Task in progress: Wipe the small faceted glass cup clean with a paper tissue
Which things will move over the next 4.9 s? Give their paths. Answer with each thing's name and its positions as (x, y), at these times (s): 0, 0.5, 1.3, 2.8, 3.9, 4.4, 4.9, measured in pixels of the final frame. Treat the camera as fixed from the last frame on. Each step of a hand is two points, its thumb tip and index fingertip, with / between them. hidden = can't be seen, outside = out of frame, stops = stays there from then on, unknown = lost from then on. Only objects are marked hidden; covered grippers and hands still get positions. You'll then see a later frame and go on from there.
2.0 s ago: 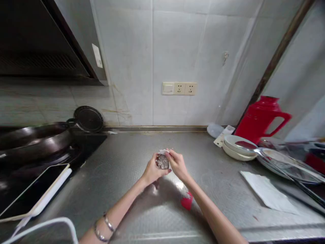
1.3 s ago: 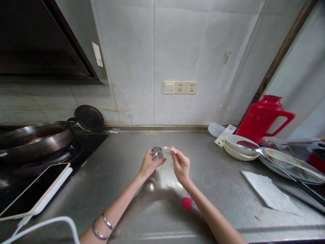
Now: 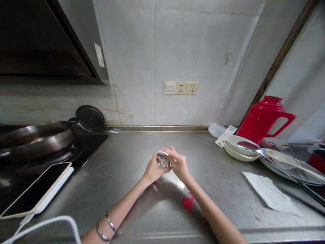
small folded white paper tissue: (162, 152) (157, 161) (165, 148) (171, 146) (164, 151) (167, 149) (157, 159)
right hand: (167, 155)/(161, 153) (164, 164)/(155, 162) (165, 157)/(161, 149) (173, 148)/(170, 149) (167, 154)/(162, 153) (171, 152)/(165, 151) (163, 164)/(155, 160)

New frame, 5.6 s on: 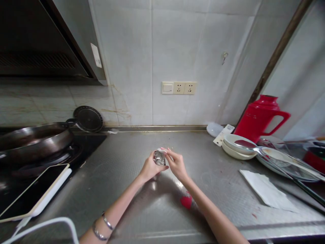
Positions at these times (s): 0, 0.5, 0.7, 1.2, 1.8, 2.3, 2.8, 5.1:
small folded white paper tissue: (161, 150) (161, 156) (162, 151) (157, 156) (164, 148) (164, 146) (163, 149) (162, 156)
left hand: (167, 167)/(161, 153) (165, 163)/(158, 153) (166, 167)/(159, 154) (162, 163)/(158, 156) (167, 167)/(159, 148) (166, 168)/(153, 144) (165, 169)/(159, 149) unknown
right hand: (165, 153)/(160, 150) (166, 158)/(160, 156) (167, 153)/(162, 152) (161, 162)/(154, 160) (166, 150)/(162, 149) (161, 156)/(161, 148) (163, 152)/(160, 153) (167, 155)/(162, 156)

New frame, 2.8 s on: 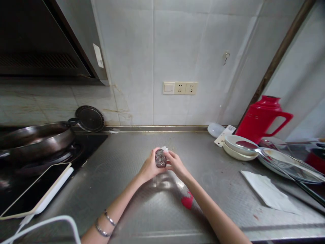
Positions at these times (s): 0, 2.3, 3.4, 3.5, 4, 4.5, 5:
small folded white paper tissue: (165, 149) (163, 156) (163, 151) (161, 150) (156, 159) (164, 149) (161, 158)
right hand: (164, 152)/(161, 153) (168, 155)/(163, 156) (169, 156)/(162, 152) (168, 155)/(161, 151) (163, 164)/(154, 160) (169, 153)/(164, 151) (167, 157)/(162, 157)

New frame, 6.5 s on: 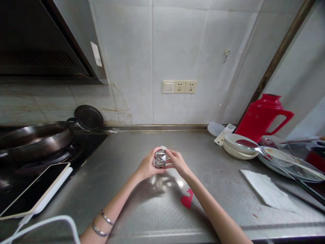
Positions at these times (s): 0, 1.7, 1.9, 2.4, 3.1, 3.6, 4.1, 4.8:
small folded white paper tissue: (163, 148) (160, 151) (159, 156) (157, 156) (161, 150) (165, 147) (156, 158) (155, 158)
left hand: (167, 172)/(162, 149) (167, 172)/(163, 153) (167, 171)/(162, 152) (167, 170)/(165, 156) (168, 169)/(162, 153) (167, 164)/(161, 154) (167, 165)/(163, 157) (166, 166)/(161, 157)
right hand: (165, 150)/(161, 153) (165, 155)/(159, 153) (163, 158)/(157, 157) (163, 162)/(155, 158) (167, 153)/(162, 151) (169, 152)/(164, 150) (163, 160)/(155, 159) (162, 161)/(154, 158)

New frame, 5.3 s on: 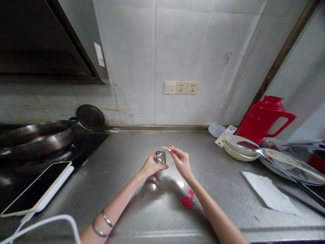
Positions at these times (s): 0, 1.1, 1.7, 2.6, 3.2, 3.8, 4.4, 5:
small faceted glass cup: (160, 158) (159, 156) (163, 157) (161, 159) (160, 158) (165, 164) (163, 160) (161, 159)
small folded white paper tissue: (166, 148) (163, 148) (167, 147) (165, 147) (163, 151) (162, 153) (168, 146) (159, 153)
left hand: (169, 166)/(163, 156) (168, 164)/(160, 149) (168, 173)/(156, 143) (168, 170)/(161, 149) (167, 167)/(159, 149) (170, 174)/(166, 155) (169, 169)/(162, 152) (168, 165)/(162, 153)
right hand: (169, 152)/(164, 150) (164, 156)/(162, 149) (166, 151)/(163, 150) (169, 150)/(166, 149) (168, 153)/(164, 153) (168, 155)/(162, 154) (171, 150)/(168, 149) (166, 158)/(159, 155)

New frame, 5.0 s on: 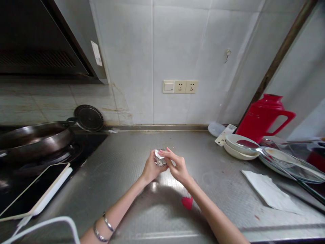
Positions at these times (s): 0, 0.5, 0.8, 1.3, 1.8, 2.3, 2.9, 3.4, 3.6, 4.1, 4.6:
small faceted glass cup: (160, 159) (162, 160) (161, 160) (158, 156) (160, 158) (157, 155) (156, 154) (159, 157) (158, 156) (159, 156) (156, 154)
small folded white paper tissue: (158, 154) (165, 148) (158, 153) (162, 153) (161, 149) (158, 156) (151, 164) (156, 157) (155, 160) (162, 148) (159, 157)
left hand: (168, 166)/(161, 154) (170, 168)/(162, 153) (168, 168)/(162, 154) (166, 163)/(158, 153) (169, 165)/(161, 153) (165, 162)/(158, 152) (162, 164)/(156, 152) (167, 166)/(161, 157) (165, 166)/(159, 156) (168, 162)/(162, 155) (165, 159)/(160, 155)
right hand: (166, 158)/(159, 156) (169, 152)/(164, 150) (166, 158)/(158, 154) (169, 154)/(163, 153) (167, 155)/(162, 151) (168, 160)/(159, 156) (161, 167)/(151, 164) (165, 163)/(154, 159) (163, 166)/(153, 163) (168, 154)/(163, 149) (166, 157)/(161, 155)

